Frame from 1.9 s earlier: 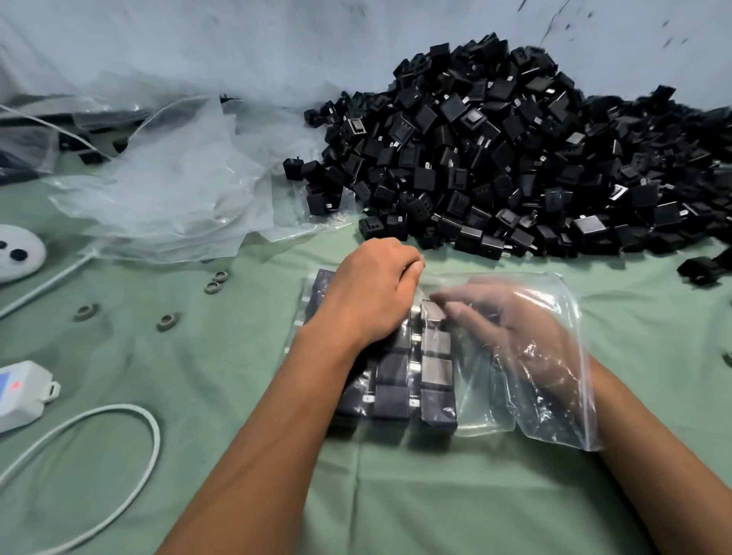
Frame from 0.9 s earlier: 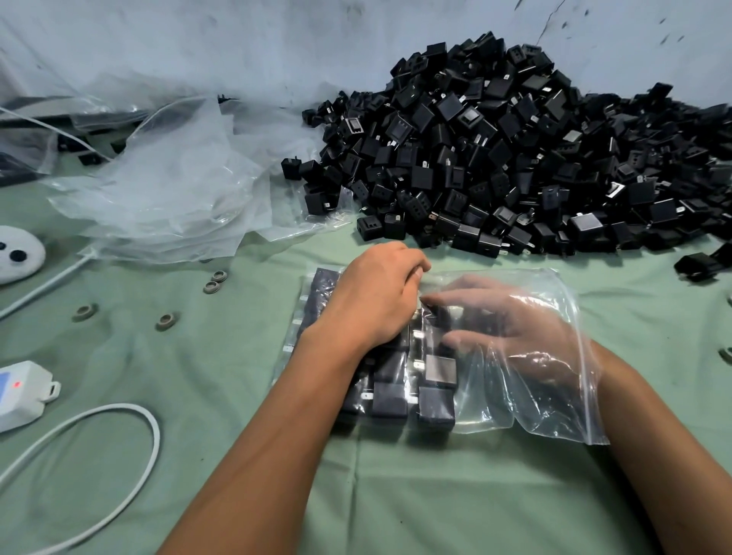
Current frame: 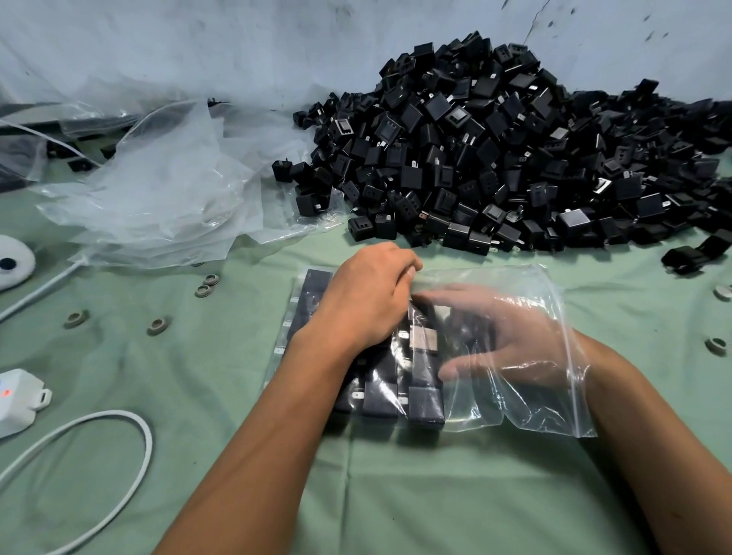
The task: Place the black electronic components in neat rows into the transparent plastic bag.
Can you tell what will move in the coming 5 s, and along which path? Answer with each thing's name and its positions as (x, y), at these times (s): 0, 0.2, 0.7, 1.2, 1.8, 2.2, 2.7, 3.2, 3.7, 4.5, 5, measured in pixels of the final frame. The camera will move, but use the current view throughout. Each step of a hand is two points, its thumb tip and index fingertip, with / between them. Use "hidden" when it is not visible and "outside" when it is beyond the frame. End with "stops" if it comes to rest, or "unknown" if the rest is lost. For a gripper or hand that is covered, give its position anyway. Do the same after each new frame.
clear plastic zip bag: (440, 352) (441, 350) (438, 350) (433, 350) (428, 346) (429, 347) (427, 347) (427, 347) (423, 348) (415, 344) (421, 345)
black plug adapter: hidden hidden hidden hidden hidden hidden hidden (568, 232) (511, 337) (459, 296) (449, 294)
left hand: (408, 263)/(417, 264) (408, 266)/(416, 266) (411, 265)/(416, 266) (414, 276)/(421, 267) (448, 299)/(424, 262) (460, 311)/(419, 261) stops
right hand: (436, 368)/(409, 288) (443, 361)/(420, 287) (434, 349)/(426, 288) (446, 310)/(424, 298) (468, 317)/(441, 295) (490, 313)/(473, 298) (504, 235)/(485, 206) (553, 230)/(557, 211) (509, 351)/(498, 333) (455, 304)/(448, 288) (464, 306)/(466, 289)

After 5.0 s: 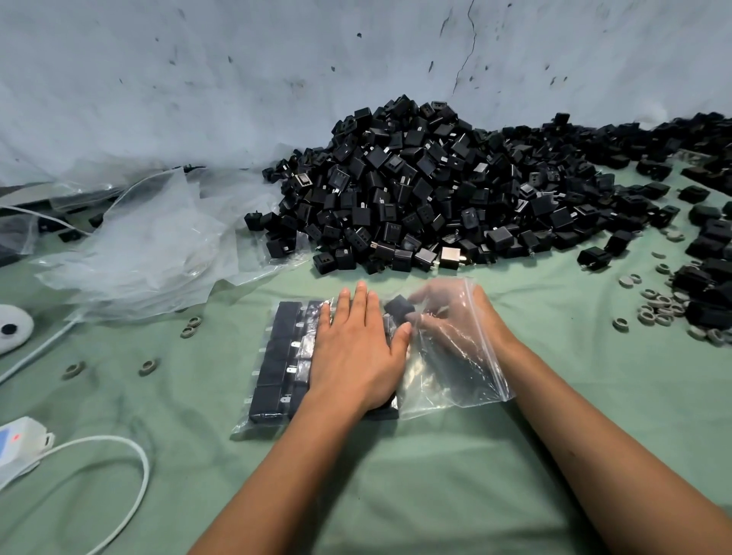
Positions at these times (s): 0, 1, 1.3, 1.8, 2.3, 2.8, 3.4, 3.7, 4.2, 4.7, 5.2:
black plug adapter: (399, 309) (388, 307) (388, 309) hidden hidden hidden hidden hidden hidden hidden (379, 309)
black plug adapter: (451, 257) (451, 257) (451, 257) (451, 257) (427, 260) (497, 317) (429, 359) (425, 373) (423, 389) (424, 397) (421, 398)
left hand: (405, 321)/(371, 284) (406, 321)/(371, 281) (406, 322)/(377, 281) (408, 321)/(381, 283) (406, 321)/(397, 285) (407, 321)/(396, 286) (405, 321)/(396, 287) (405, 319)/(395, 286) (405, 320)/(395, 286) (405, 320)/(395, 286) (339, 276)/(335, 262)
right hand: (412, 317)/(412, 303) (414, 320)/(399, 301) (406, 319)/(385, 311) (474, 290)/(466, 295) (418, 273)/(419, 261) (489, 304)/(486, 307) (410, 348)/(426, 356) (418, 376)/(427, 375) (421, 378)/(410, 376) (414, 389)/(425, 383) (418, 384)/(426, 383)

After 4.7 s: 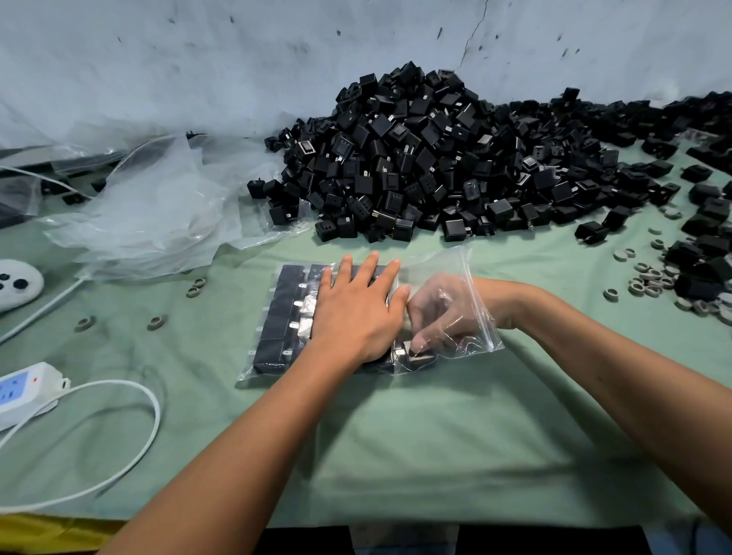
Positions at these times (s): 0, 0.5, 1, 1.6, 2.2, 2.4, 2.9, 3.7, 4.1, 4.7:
black plug adapter: (419, 355) (416, 355) (415, 356) (415, 356) (413, 344) (416, 340) (417, 352) stops
left hand: (403, 284)/(395, 253) (342, 237)/(338, 227) (347, 287)/(341, 258) (337, 292)/(335, 261) (335, 291)/(335, 262) (337, 290)/(335, 262) (384, 290)/(383, 256) (397, 304)/(388, 260) stops
right hand: (410, 347)/(420, 342) (414, 343)/(422, 342) (423, 352)/(429, 339) (422, 354)/(407, 337) (423, 346)/(403, 332) (429, 343)/(401, 329) (423, 350)/(417, 341) (493, 321)/(495, 333) (467, 239)/(442, 219) (477, 252)/(434, 235)

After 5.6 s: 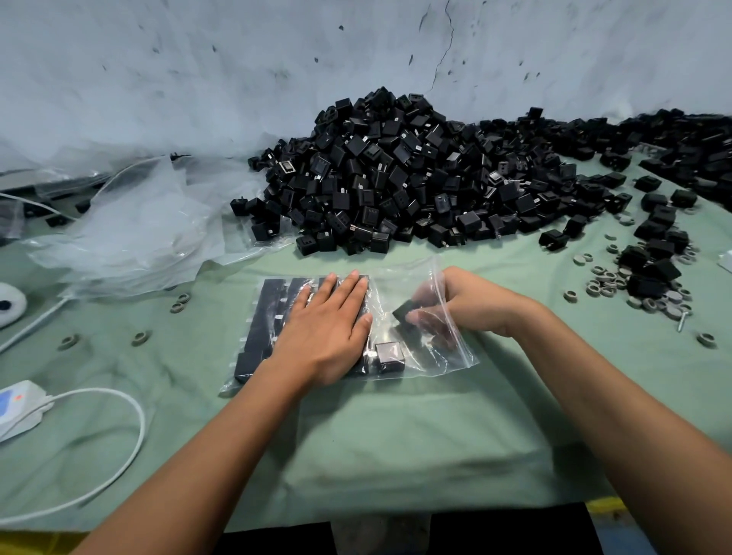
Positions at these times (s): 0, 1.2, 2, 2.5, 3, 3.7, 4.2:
black plug adapter: (407, 314) (385, 326) stops
black plug adapter: hidden hidden hidden hidden (329, 243) (422, 231) (448, 266)
left hand: (367, 308)/(364, 271) (405, 265)/(415, 257) (393, 258)/(408, 262) (398, 253)/(403, 257) (322, 227)/(327, 228) (384, 233)/(385, 235) (398, 257)/(414, 253)
right hand: (408, 320)/(410, 325) (385, 326)/(384, 324) (396, 358)/(386, 326) (409, 336)/(395, 313) (415, 234)/(411, 235) (424, 233)/(419, 220) (450, 259)/(438, 259)

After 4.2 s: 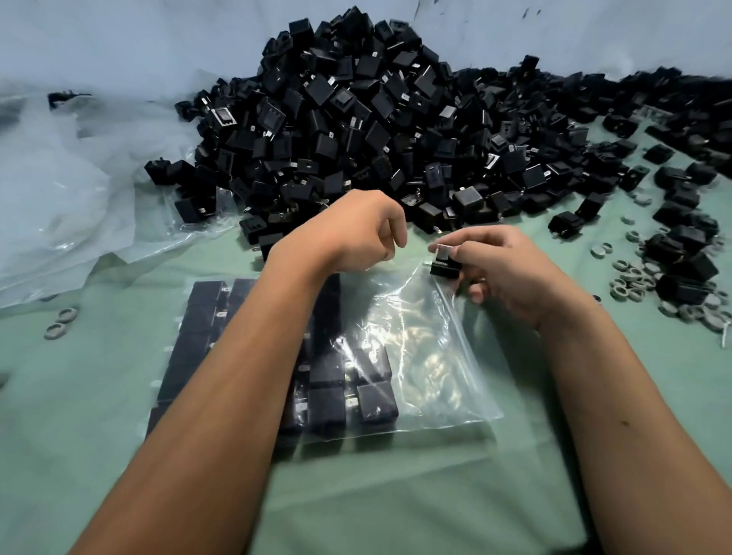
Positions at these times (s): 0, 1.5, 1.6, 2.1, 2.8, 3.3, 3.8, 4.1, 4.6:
black plug adapter: (446, 262) (465, 264) (469, 260) (446, 302) (366, 320) stops
black plug adapter: hidden hidden hidden hidden hidden hidden (280, 251) (278, 258) (404, 197)
left hand: (380, 250)/(401, 244) (416, 267)/(438, 254) (411, 267)/(432, 254) (414, 281)/(432, 269) (422, 254)/(432, 243) (320, 240)/(317, 209) (286, 243)/(300, 217) (286, 254)/(293, 235) (417, 181)/(401, 178)
right hand: (449, 254)/(433, 253) (463, 246)/(455, 268) (468, 243)/(459, 266) (453, 315)/(431, 286) (383, 311)/(380, 308) (375, 312)/(373, 324) (395, 301)/(397, 313) (450, 240)/(445, 249) (418, 234)/(430, 178)

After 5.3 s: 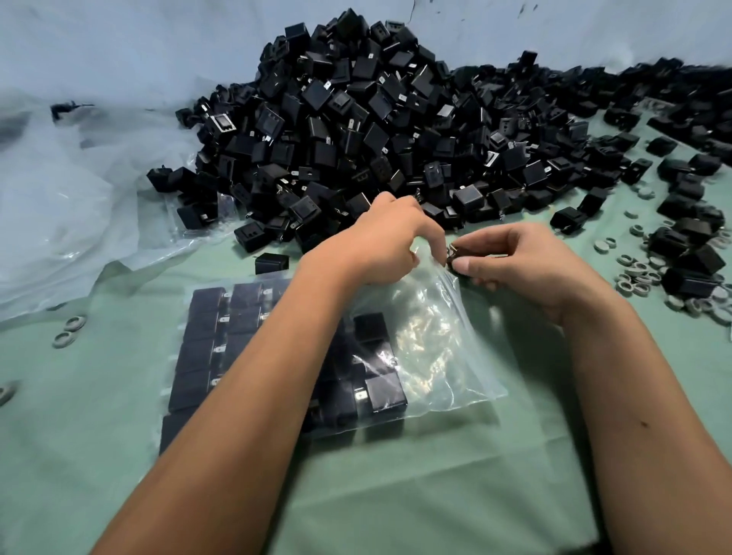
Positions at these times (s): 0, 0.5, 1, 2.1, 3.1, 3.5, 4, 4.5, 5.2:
black plug adapter: (459, 262) (421, 293) (381, 299) (360, 301) hidden hidden (361, 299) stops
black plug adapter: (271, 264) (271, 264) (271, 264) (272, 265) (438, 227) (478, 252) (419, 287) (396, 286) (378, 276)
left hand: (416, 257)/(448, 261) (422, 258)/(438, 251) (427, 252)/(436, 240) (293, 258)/(283, 249) (454, 197)/(433, 220) (440, 246)/(463, 255) (410, 255)/(426, 250) (411, 250)/(430, 246) (351, 262)/(351, 257)
right hand: (453, 267)/(451, 251) (428, 312)/(410, 288) (397, 301)/(392, 286) (366, 290)/(359, 298) (444, 222)/(446, 192) (466, 234)/(466, 227) (425, 309)/(413, 279) (400, 299)/(400, 292) (381, 296)/(375, 251)

